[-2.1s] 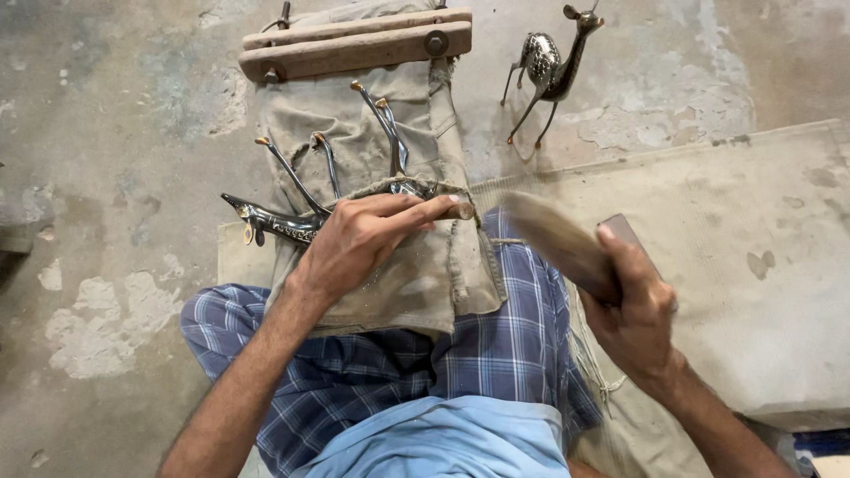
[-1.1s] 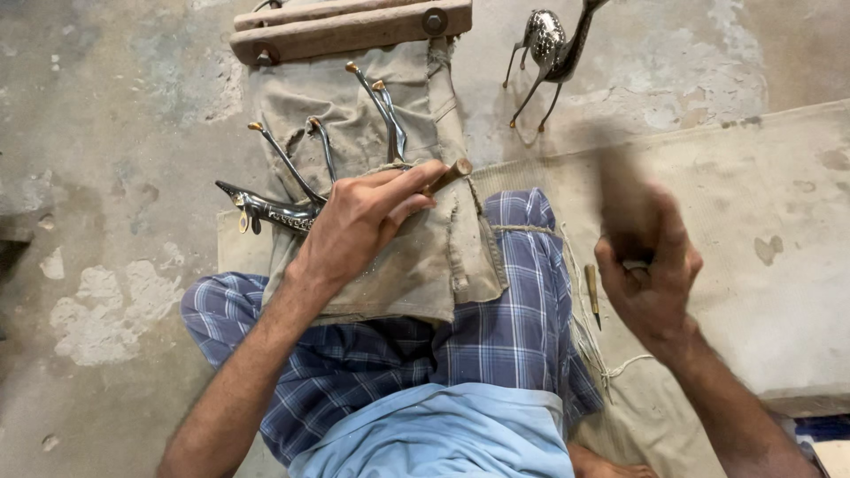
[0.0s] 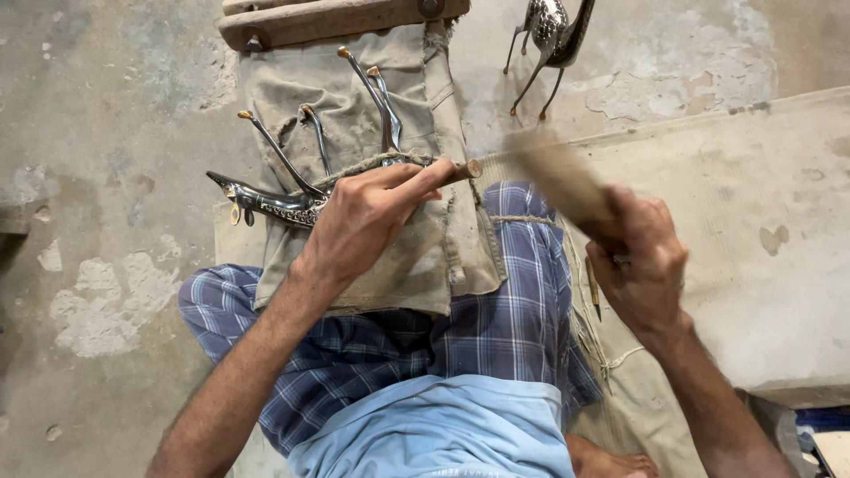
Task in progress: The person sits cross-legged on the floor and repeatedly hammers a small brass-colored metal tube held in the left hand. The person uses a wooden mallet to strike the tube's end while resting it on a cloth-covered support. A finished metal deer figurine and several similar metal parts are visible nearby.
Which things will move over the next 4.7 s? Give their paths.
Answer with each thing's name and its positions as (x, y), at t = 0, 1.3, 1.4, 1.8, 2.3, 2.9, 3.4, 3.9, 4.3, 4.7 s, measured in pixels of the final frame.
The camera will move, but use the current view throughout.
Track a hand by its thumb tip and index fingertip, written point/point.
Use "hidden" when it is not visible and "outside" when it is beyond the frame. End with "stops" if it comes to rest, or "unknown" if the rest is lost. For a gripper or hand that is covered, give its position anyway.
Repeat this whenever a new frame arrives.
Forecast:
wooden mallet: (574, 197) (607, 204) (557, 203) (553, 204) (554, 196) (630, 158) (560, 197) (586, 187) (564, 194) (556, 200)
left hand: (431, 197)/(450, 163) (429, 201)/(453, 168) (431, 201)/(455, 166) (430, 202)/(456, 164) (434, 195)/(456, 149) (439, 190)/(452, 145) (444, 194)/(459, 149) stops
right hand: (599, 233)/(605, 186) (588, 245)/(602, 196) (593, 244)/(606, 196) (583, 243)/(606, 193) (590, 252)/(591, 187) (605, 223)/(624, 159) (595, 247)/(592, 181) (592, 239)/(622, 182) (590, 240)/(616, 186) (583, 245)/(612, 189)

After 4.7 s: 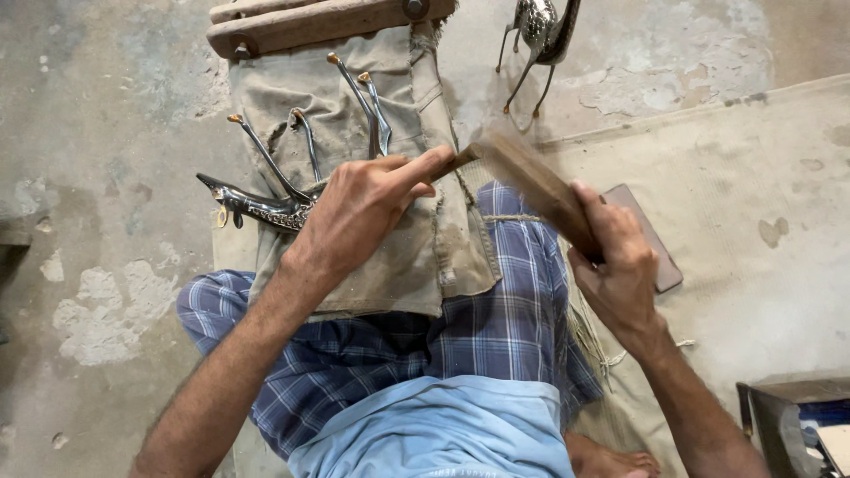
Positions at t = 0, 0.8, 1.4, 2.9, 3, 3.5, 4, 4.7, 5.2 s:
wooden mallet: (547, 197) (590, 200) (550, 197) (613, 158) (541, 182) (552, 187) (420, 125) (472, 103) (585, 238)
small brass-colored chisel: (449, 166) (452, 171) (448, 170) (433, 157) (431, 159) (283, 146) (204, 228) (256, 306) (347, 163)
patterned metal deer figurine: (301, 211) (301, 211) (301, 211) (301, 211) (301, 211) (301, 211) (350, 226) (420, 262) (357, 271)
left hand: (428, 191)/(447, 153) (429, 198)/(448, 159) (427, 198)/(451, 157) (423, 189)/(434, 144) (420, 191)/(433, 145) (304, 168)/(282, 122) (208, 212)/(233, 216) (267, 305)/(283, 297) (380, 174)/(375, 155)
right hand: (577, 241)/(601, 184) (578, 243)/(617, 185) (579, 248)/(593, 188) (585, 220)/(620, 155) (584, 227)/(589, 163) (562, 244)/(565, 189) (447, 192)/(446, 146) (494, 175)/(494, 133) (526, 281)/(540, 270)

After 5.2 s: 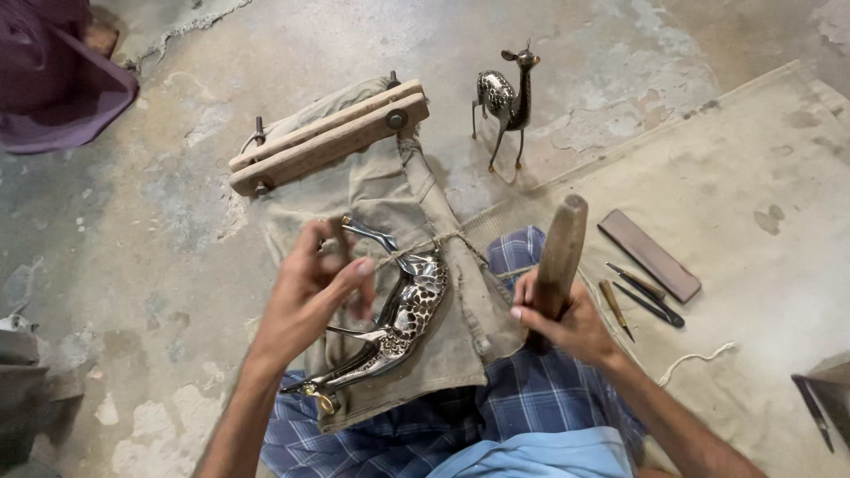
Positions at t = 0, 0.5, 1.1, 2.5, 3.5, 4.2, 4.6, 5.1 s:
wooden mallet: (555, 270) (553, 250) (511, 277) (575, 296) (541, 302) (538, 295) (584, 283) (572, 314)
small brass-colored chisel: (332, 255) (433, 260) (442, 280) (446, 276) (446, 278) (445, 275) (443, 276) (451, 274)
left hand: (362, 258)/(355, 241) (430, 289)/(441, 237) (428, 298)/(461, 261) (420, 292)/(454, 262) (422, 294)/(453, 266) (415, 285)/(450, 261) (421, 291)/(452, 258) (422, 288)/(460, 260)
right hand: (513, 318)/(523, 306) (522, 320)/(533, 298) (524, 327)/(533, 274) (560, 328)/(576, 278) (555, 343)/(569, 294) (555, 348)/(559, 287) (564, 330)/(580, 275) (557, 345)/(571, 291)

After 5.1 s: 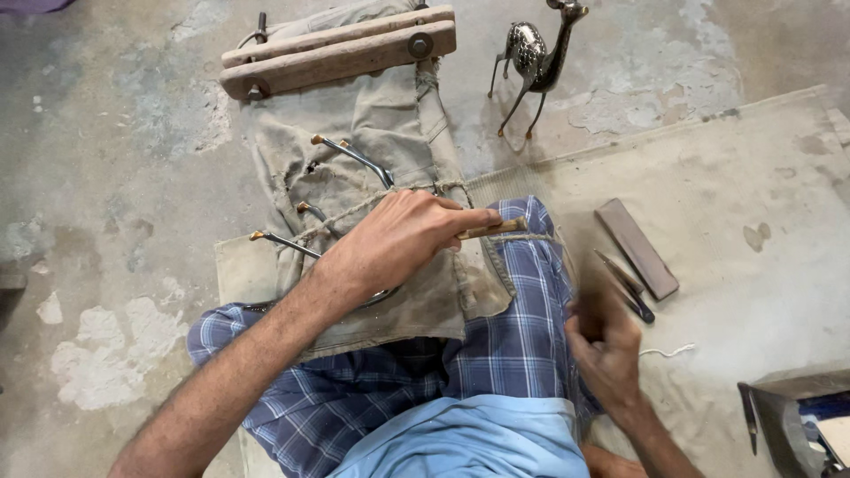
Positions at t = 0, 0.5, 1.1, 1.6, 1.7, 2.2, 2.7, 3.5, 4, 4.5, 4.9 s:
wooden mallet: (591, 289) (638, 298) (548, 246) (609, 222) (575, 223) (603, 223) (645, 224) (594, 229) (637, 238) (629, 248) (596, 218)
small brass-colored chisel: (485, 230) (456, 220) (457, 219) (457, 220) (458, 220) (462, 220) (465, 221) (464, 221) (466, 223) (468, 223) (458, 212)
left hand: (452, 240)/(497, 216) (444, 242)/(467, 197) (442, 241)/(467, 196) (444, 242)/(469, 197) (445, 242)/(470, 197) (444, 243)/(471, 199) (447, 242)/(476, 206) (445, 244)/(476, 210) (447, 242)/(479, 213) (446, 243)/(477, 221) (445, 237)/(462, 194)
right hand: (568, 319)/(597, 266) (543, 329)/(556, 311) (573, 280)/(563, 225) (624, 250)/(630, 207) (619, 250)/(629, 205) (616, 257)/(640, 203) (619, 266)/(638, 209) (623, 268)/(637, 219) (623, 268)/(662, 220) (611, 265)/(627, 218) (629, 261)/(635, 199)

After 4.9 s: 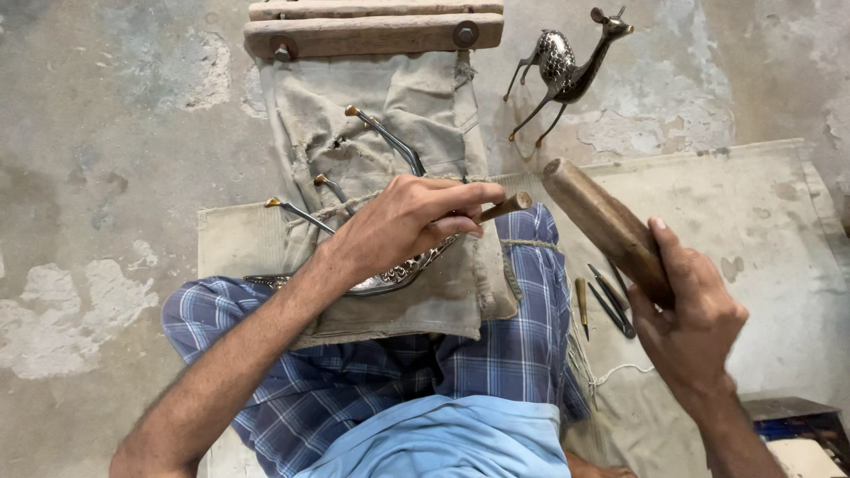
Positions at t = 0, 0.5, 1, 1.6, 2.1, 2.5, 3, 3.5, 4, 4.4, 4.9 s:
wooden mallet: (615, 235) (644, 243) (628, 245) (591, 273) (660, 300) (593, 225) (604, 229) (617, 232) (675, 242) (637, 244) (686, 265)
small brass-colored chisel: (494, 211) (501, 214) (499, 223) (515, 237) (487, 196) (482, 212) (487, 210) (488, 211) (490, 214) (490, 218) (491, 221)
left hand: (476, 234)/(502, 193) (476, 235)/(507, 203) (474, 247)/(510, 211) (470, 236)/(527, 223) (473, 218)/(497, 176) (467, 230)/(499, 200) (465, 232)/(495, 202) (467, 230)/(495, 200) (467, 232)/(499, 205) (465, 234)/(500, 209) (465, 236)/(502, 211)
right hand: (636, 279)/(662, 223) (652, 271)/(679, 223) (627, 294)/(655, 234) (598, 308)/(623, 284) (569, 341)/(593, 306) (583, 292)/(615, 248) (632, 274)/(660, 228) (641, 273)/(671, 221) (638, 275)/(672, 232) (642, 277)/(692, 234) (640, 280)/(673, 240)

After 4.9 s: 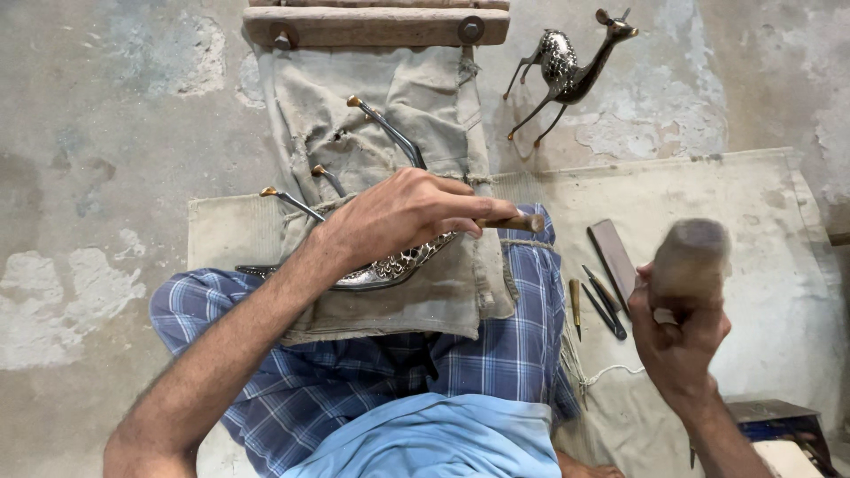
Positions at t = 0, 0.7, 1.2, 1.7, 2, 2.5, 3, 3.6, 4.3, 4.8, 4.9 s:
wooden mallet: (688, 271) (647, 271) (600, 247) (660, 227) (720, 237) (604, 244) (608, 224) (611, 244) (603, 255) (596, 249) (651, 264)
small brass-colored chisel: (502, 222) (506, 224) (506, 216) (510, 204) (513, 206) (508, 190) (510, 202) (512, 203) (512, 208) stops
left hand: (475, 236)/(514, 212) (475, 235)/(517, 214) (480, 231)/(519, 212) (484, 227)/(513, 191) (487, 229)/(517, 192) (490, 216)/(519, 170) (485, 221)/(515, 190) (485, 222)/(517, 193) (485, 226)/(520, 200) stops
right hand: (641, 284)/(677, 246) (630, 285)/(660, 252) (627, 291)/(650, 245) (634, 275)/(679, 226) (641, 279)/(671, 243) (602, 306)/(635, 241) (599, 284)/(636, 234) (624, 291)/(660, 238) (604, 296)/(650, 247) (603, 301)/(644, 253) (602, 299)/(655, 253)

